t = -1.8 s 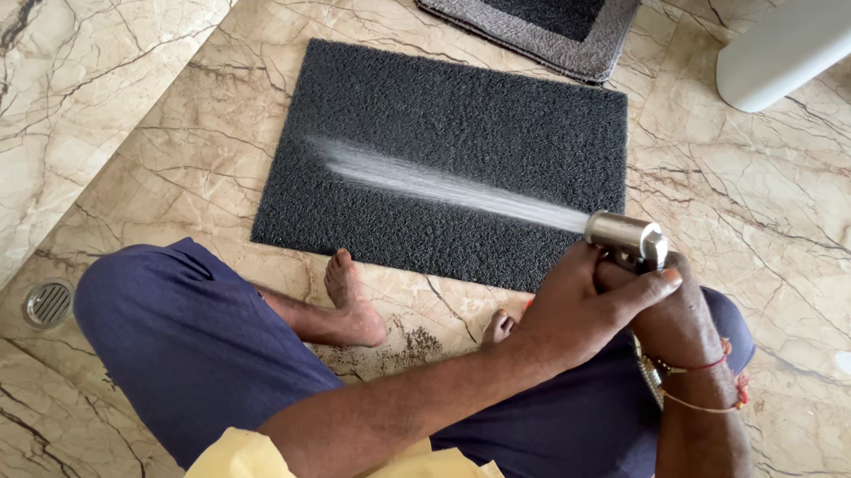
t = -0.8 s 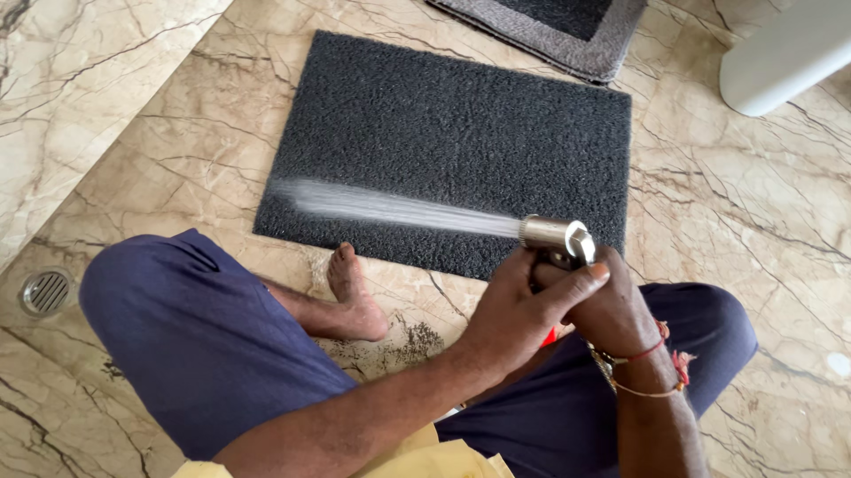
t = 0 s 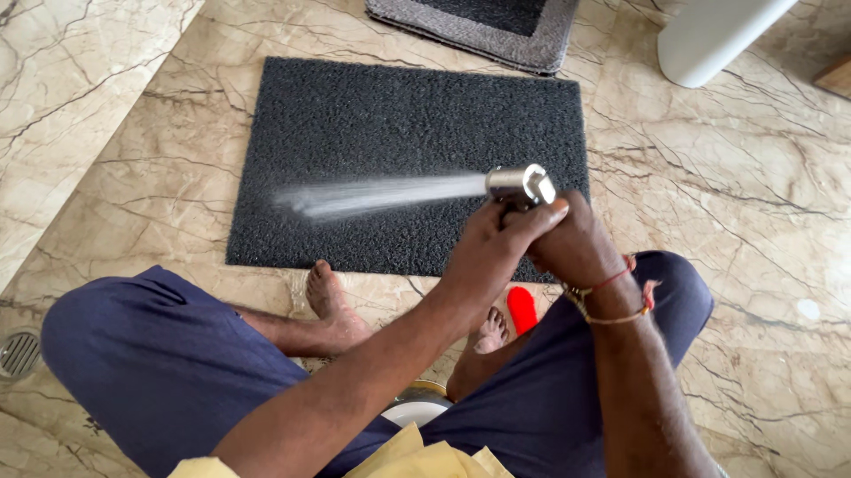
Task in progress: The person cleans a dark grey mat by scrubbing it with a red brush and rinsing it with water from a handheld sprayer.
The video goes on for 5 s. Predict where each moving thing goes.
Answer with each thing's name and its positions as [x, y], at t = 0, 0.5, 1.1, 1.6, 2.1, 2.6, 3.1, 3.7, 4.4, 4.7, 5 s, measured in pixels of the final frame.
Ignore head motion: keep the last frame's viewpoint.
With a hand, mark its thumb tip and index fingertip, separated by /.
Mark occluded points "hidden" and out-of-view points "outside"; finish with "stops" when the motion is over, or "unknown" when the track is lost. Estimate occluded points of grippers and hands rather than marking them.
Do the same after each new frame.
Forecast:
chrome handheld sprayer: [520, 186] [590, 130] [677, 80] [575, 131] [503, 193] [486, 208] [530, 186] [550, 171] [683, 103] [706, 78] [640, 98]
left hand: [557, 211]/[555, 217] [623, 151]/[616, 182] [712, 100]/[689, 136] [600, 150]/[595, 177] [519, 209]/[532, 217] [500, 222]/[516, 227] [550, 198]/[563, 214] [571, 185]/[579, 210] [722, 119]/[711, 139] [746, 104]/[716, 127] [680, 120]/[671, 135]
right hand: [512, 223]/[508, 231] [575, 158]/[568, 168] [661, 108]/[650, 118] [555, 168]/[551, 176] [493, 226]/[488, 221] [485, 237]/[479, 239] [524, 218]/[520, 223] [546, 212]/[546, 212] [666, 125]/[659, 142] [683, 109]/[676, 121] [624, 128]/[634, 139]

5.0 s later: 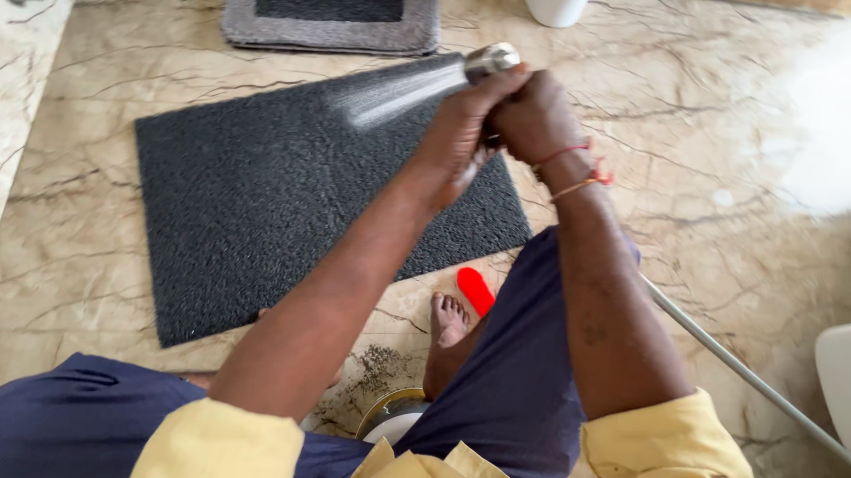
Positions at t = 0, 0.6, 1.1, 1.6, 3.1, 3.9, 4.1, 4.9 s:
chrome handheld sprayer: [492, 62] [516, 17] [508, 98] [499, 191] [600, 123] [668, 40] [642, 76] [583, 246]
left hand: [518, 75]/[527, 90] [560, 9]/[559, 33] [537, 103]/[545, 116] [524, 204]/[533, 211] [638, 139]/[633, 155] [712, 54]/[702, 77] [681, 89]/[678, 104] [626, 266]/[629, 272]
right hand: [493, 93]/[507, 101] [527, 42]/[533, 57] [507, 126]/[518, 143] [498, 225]/[506, 223] [594, 169]/[593, 160] [649, 74]/[658, 82] [626, 115]/[639, 117] [588, 277]/[594, 281]

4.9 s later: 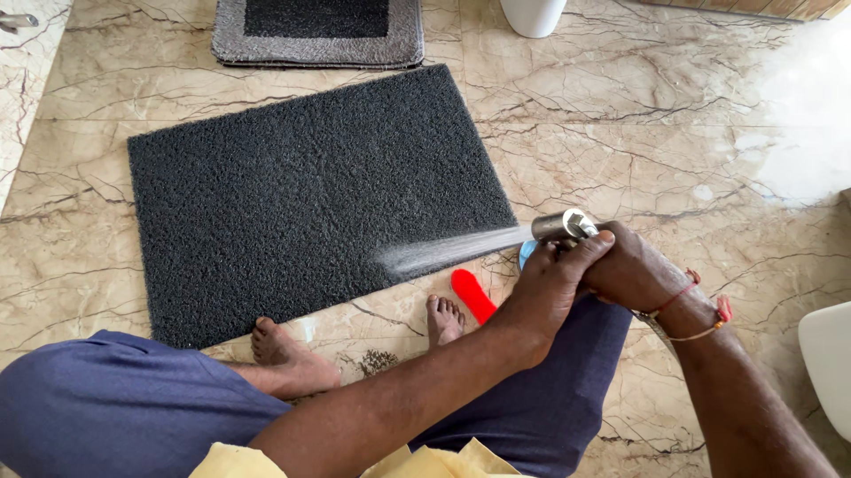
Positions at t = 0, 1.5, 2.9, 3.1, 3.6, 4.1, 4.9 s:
chrome handheld sprayer: [564, 227] [662, 81] [634, 206] [599, 210] [526, 230] [482, 214] [456, 193]
left hand: [602, 236]/[608, 244] [718, 104]/[697, 112] [677, 216]/[679, 224] [640, 217]/[643, 223] [562, 232]/[569, 238] [519, 224]/[515, 218] [496, 200]/[490, 203]
right hand: [573, 257]/[579, 261] [651, 131]/[658, 132] [630, 243]/[641, 250] [600, 241]/[606, 243] [556, 273]/[541, 263] [493, 248]/[503, 255] [460, 227]/[465, 233]

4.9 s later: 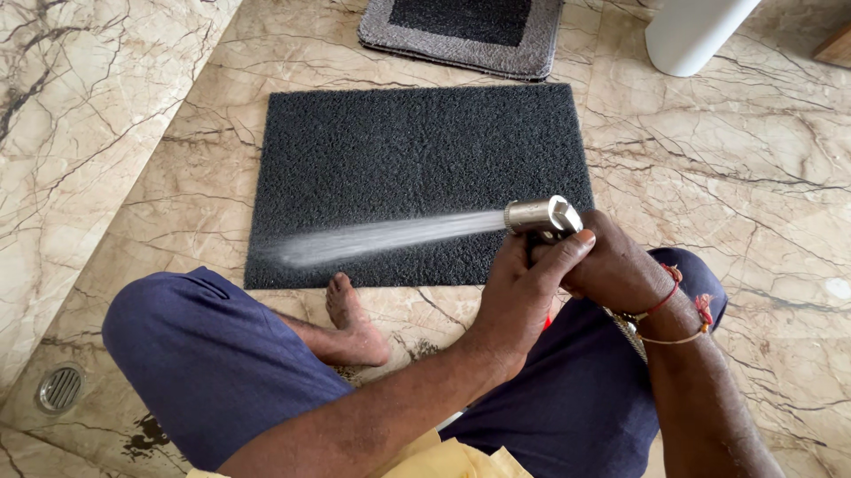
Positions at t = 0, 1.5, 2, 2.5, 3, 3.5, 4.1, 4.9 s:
chrome handheld sprayer: [543, 218] [657, 134] [582, 181] [536, 217] [513, 223] [508, 221] [577, 183] [684, 179]
left hand: [584, 238]/[576, 237] [708, 169]/[675, 171] [620, 207]/[614, 205] [573, 235]/[566, 243] [544, 240]/[537, 245] [540, 240]/[533, 245] [604, 211]/[599, 206] [721, 219]/[698, 210]
right hand: [536, 251]/[540, 258] [628, 172]/[625, 177] [567, 217]/[569, 225] [529, 252]/[535, 261] [510, 260]/[515, 270] [500, 257]/[505, 268] [571, 223]/[574, 225] [648, 210]/[652, 208]

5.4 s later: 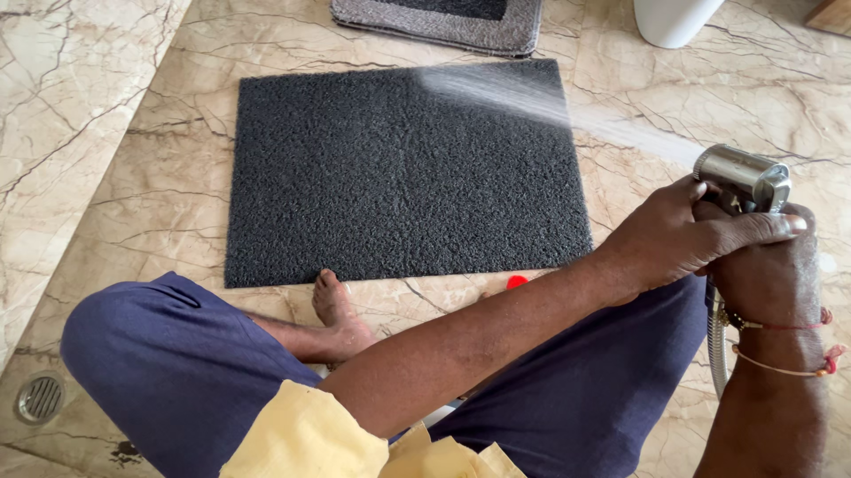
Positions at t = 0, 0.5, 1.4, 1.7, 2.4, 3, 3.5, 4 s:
chrome handheld sprayer: [743, 177] [794, 207] [749, 181] [748, 151] [680, 188] [668, 247] [724, 137] [743, 71]
left hand: [784, 227]/[755, 218] [847, 259]/[805, 247] [795, 230]/[770, 222] [813, 193]/[771, 196] [739, 217]/[723, 231] [726, 275]/[706, 284] [798, 179]/[762, 197] [831, 105]/[808, 112]
right hand: [699, 203]/[701, 203] [742, 225]/[743, 228] [713, 206]/[715, 212] [718, 175]/[720, 182] [666, 212]/[667, 216] [654, 265]/[655, 260] [708, 170]/[703, 168] [720, 106]/[726, 98]

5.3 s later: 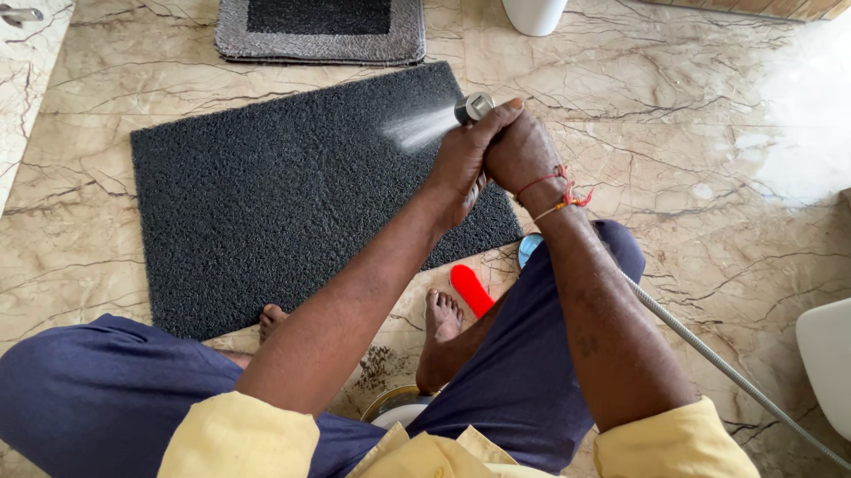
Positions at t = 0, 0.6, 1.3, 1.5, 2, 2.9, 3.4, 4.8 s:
chrome handheld sprayer: [475, 110] [447, 162] [417, 130] [444, 96] [432, 161] [399, 210] [470, 103] [425, 191]
left hand: [511, 106]/[516, 120] [477, 158]/[490, 164] [449, 133]/[463, 141] [486, 108]/[494, 120] [461, 170]/[475, 181] [427, 221]/[440, 225] [511, 127]/[506, 146] [459, 210]/[463, 210]
right hand: [480, 129]/[491, 140] [454, 180]/[465, 184] [443, 155]/[451, 154] [455, 121]/[465, 131] [456, 186]/[464, 183] [417, 238]/[418, 238] [491, 153]/[485, 143] [433, 230]/[433, 230]

